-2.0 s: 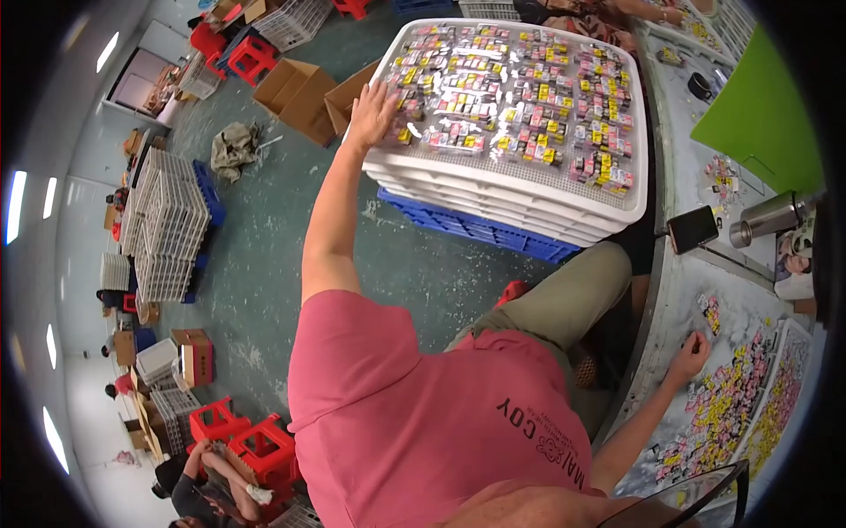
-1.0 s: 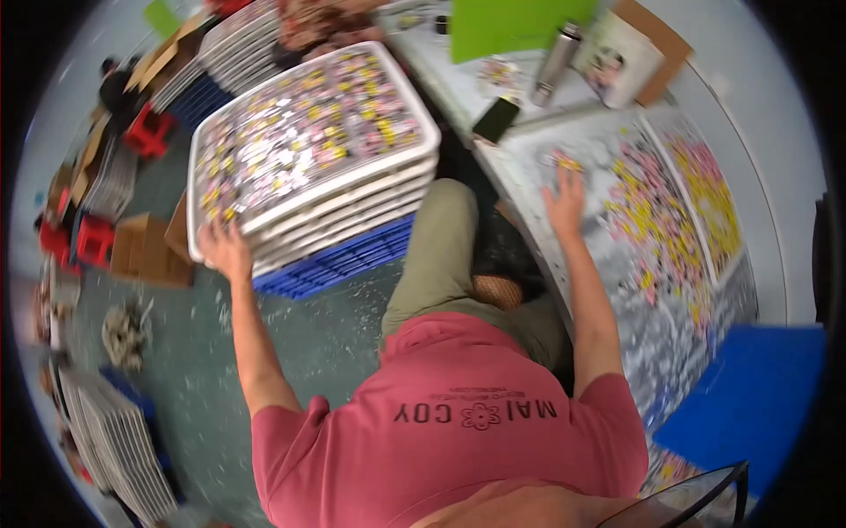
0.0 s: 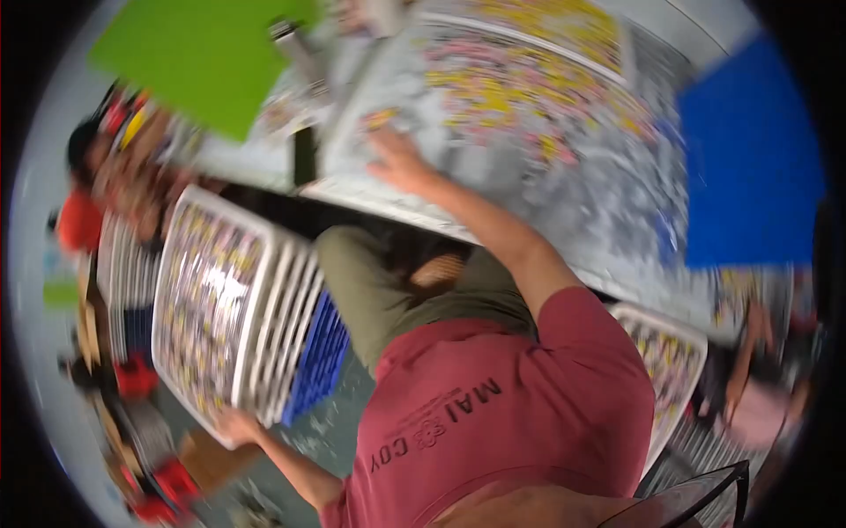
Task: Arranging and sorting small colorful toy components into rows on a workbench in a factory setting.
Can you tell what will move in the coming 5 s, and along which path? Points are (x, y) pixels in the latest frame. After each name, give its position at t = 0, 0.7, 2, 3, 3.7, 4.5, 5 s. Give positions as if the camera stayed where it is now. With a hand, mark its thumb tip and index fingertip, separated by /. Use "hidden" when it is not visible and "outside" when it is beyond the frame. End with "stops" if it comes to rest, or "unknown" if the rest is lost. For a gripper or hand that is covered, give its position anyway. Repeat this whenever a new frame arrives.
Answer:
short row of pink, grey and black toy tiles: hidden hidden (535, 183) (526, 177) (540, 215) (540, 223) (541, 223)
left hand: (235, 388)/(218, 390) (455, 195)/(457, 172) (487, 168)/(492, 156) (496, 148)/(491, 134) (530, 217)/(539, 204) (529, 228)/(531, 220) (492, 164)/(492, 140)
right hand: (385, 164)/(386, 130) (668, 259)/(668, 261) (531, 188)/(540, 176) (524, 184)/(528, 170) (545, 224)/(553, 210) (546, 237)/(551, 222) (526, 237)/(532, 199)

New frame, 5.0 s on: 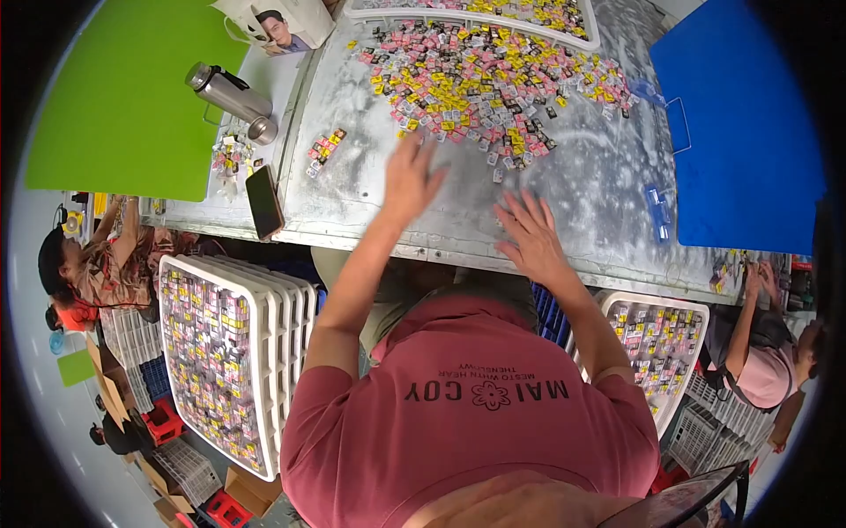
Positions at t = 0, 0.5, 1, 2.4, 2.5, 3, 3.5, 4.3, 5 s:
long row of yellow, pink and black toy tiles: hidden hidden (406, 171) (390, 170) (390, 169) (389, 169) (386, 165) (379, 169) (385, 158)
left hand: (445, 174)/(439, 148) (421, 187)/(411, 150) (405, 192)/(407, 174) (400, 171)/(392, 158) (400, 170)/(391, 158) (399, 170)/(390, 158) (396, 166)/(386, 155) (385, 171)/(376, 159) (392, 165)/(379, 151)
right hand: (496, 243)/(494, 204) (438, 171)/(428, 142) (432, 170)/(422, 159) (413, 156)/(406, 143) (410, 148)/(404, 132) (399, 151)/(392, 127) (389, 139)/(384, 130) (394, 156)/(389, 153) (402, 150)/(391, 140)

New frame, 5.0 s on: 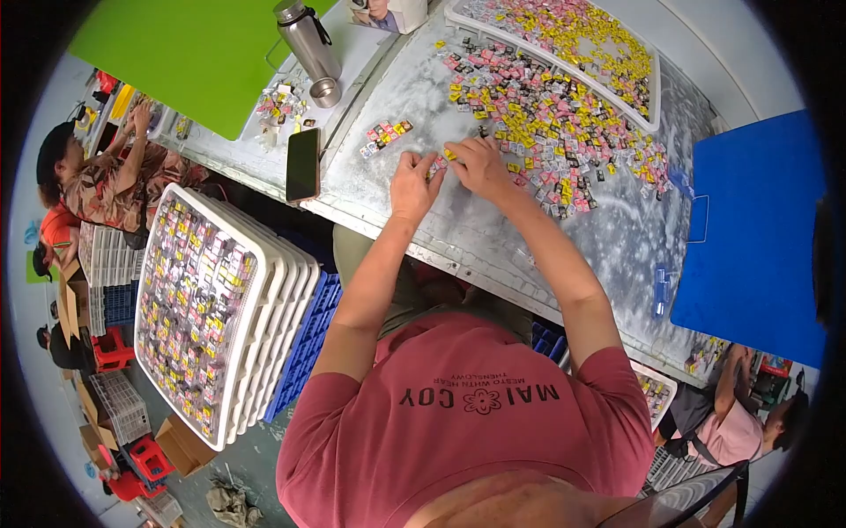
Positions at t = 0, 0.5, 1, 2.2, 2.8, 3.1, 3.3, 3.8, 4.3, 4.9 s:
left hand: (443, 172)/(434, 155) (440, 165)/(434, 151) (439, 165)/(434, 150) (431, 169)/(434, 150) (425, 170)/(430, 149) (428, 174)/(427, 152) (431, 175)/(426, 154) (435, 173)/(430, 153) (435, 171)/(432, 154) (429, 168)/(425, 155)
right hand: (456, 162)/(449, 149) (484, 148)/(481, 136) (461, 159)/(456, 149) (470, 147)/(465, 140) (479, 169)/(482, 164) (498, 152)/(503, 147) (487, 137)/(491, 130) (470, 109)/(473, 98) (461, 111)/(462, 101) (435, 135)/(435, 132)

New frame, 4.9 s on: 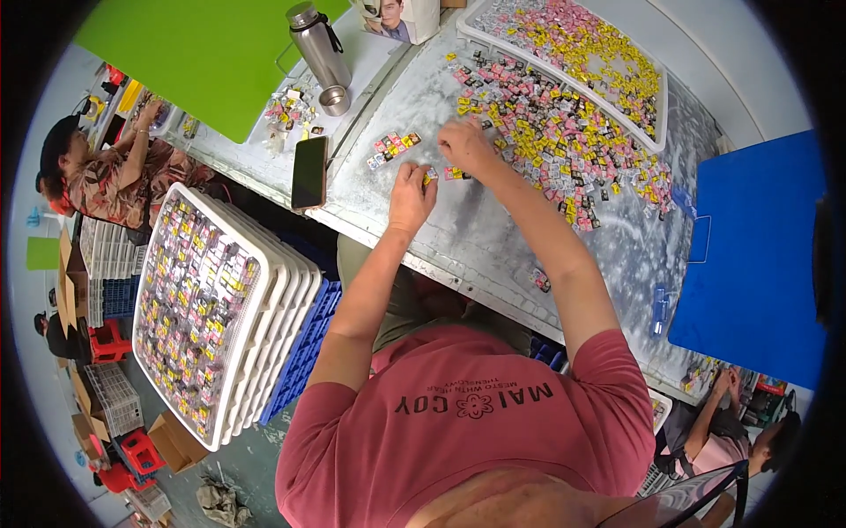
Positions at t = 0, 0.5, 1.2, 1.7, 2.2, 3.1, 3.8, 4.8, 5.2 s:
left hand: (433, 181)/(429, 168) (423, 176)/(417, 158) (430, 193)/(432, 176) (425, 198)/(427, 176) (428, 197)/(430, 177) (425, 197)/(427, 179) (424, 195)/(426, 178) (422, 193)/(425, 176) (430, 196)/(431, 177)
right hand: (440, 148)/(440, 144) (458, 156)/(453, 149) (458, 187)/(447, 172) (474, 184)/(463, 166) (471, 176)/(460, 160) (486, 172)/(483, 159) (470, 158)/(462, 155) (473, 187)/(469, 172) (461, 196)/(451, 176)

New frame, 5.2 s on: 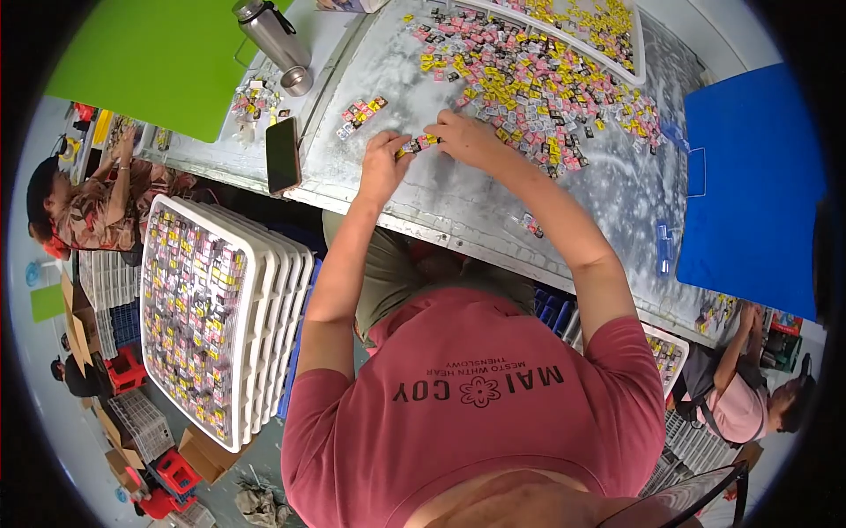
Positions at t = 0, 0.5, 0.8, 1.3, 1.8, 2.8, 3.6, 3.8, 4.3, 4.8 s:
short row of pink, grey and black toy tiles: (533, 226) (533, 226) (533, 226) (533, 226) (533, 226) (533, 226) (533, 226) (533, 226) (498, 198) (358, 109)
long row of yellow, pink and black toy tiles: (416, 144) (433, 153) (519, 218) (524, 234) (529, 236) (527, 237) (527, 237) (527, 237) (498, 208) (362, 114)
left hand: (409, 157)/(407, 138) (429, 163)/(429, 148) (503, 219)/(509, 205) (508, 234)/(516, 221) (502, 224)/(509, 217) (500, 256)/(507, 221) (506, 247)/(529, 215) (511, 249)/(534, 220) (491, 217)/(500, 183) (366, 121)/(347, 101)
right hand: (440, 153)/(427, 135) (453, 158)/(450, 146) (531, 227)/(529, 209) (532, 250)/(534, 233) (540, 251)/(542, 236) (532, 263)/(541, 248) (643, 249)/(653, 243) (650, 254)/(651, 254) stops

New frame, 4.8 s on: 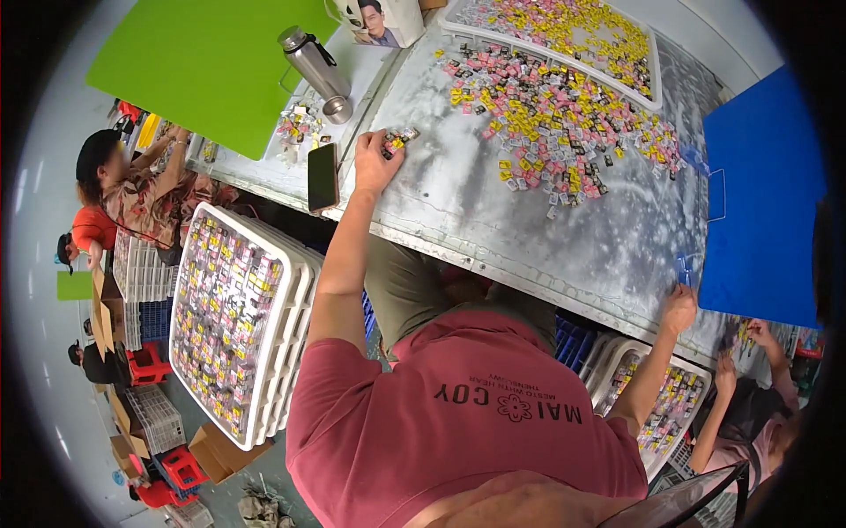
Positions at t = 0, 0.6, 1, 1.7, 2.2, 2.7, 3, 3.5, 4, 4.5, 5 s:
short row of black and yellow toy tiles: hidden hidden hidden (576, 200) (573, 205) (579, 215) (578, 216) (582, 216) (574, 250) (576, 247) hidden
left hand: (402, 150)/(385, 130) (454, 169)/(447, 138) (521, 211)/(526, 173) (489, 205)/(500, 183) (539, 210)/(546, 194) (559, 210)/(570, 194) (562, 211)/(585, 195) (564, 222)/(581, 199) (565, 252)/(571, 241) (540, 237)/(546, 226) (479, 202)/(485, 185)
right hand: (679, 286)/(681, 285) (678, 286)/(681, 285) (678, 282)/(679, 284) (573, 212)/(577, 192) (567, 215)/(570, 193) (575, 226)/(576, 202) (578, 228)/(579, 208) (582, 228)/(583, 209) (578, 259)/(579, 243) (573, 255)/(577, 235) (514, 200)/(509, 191)

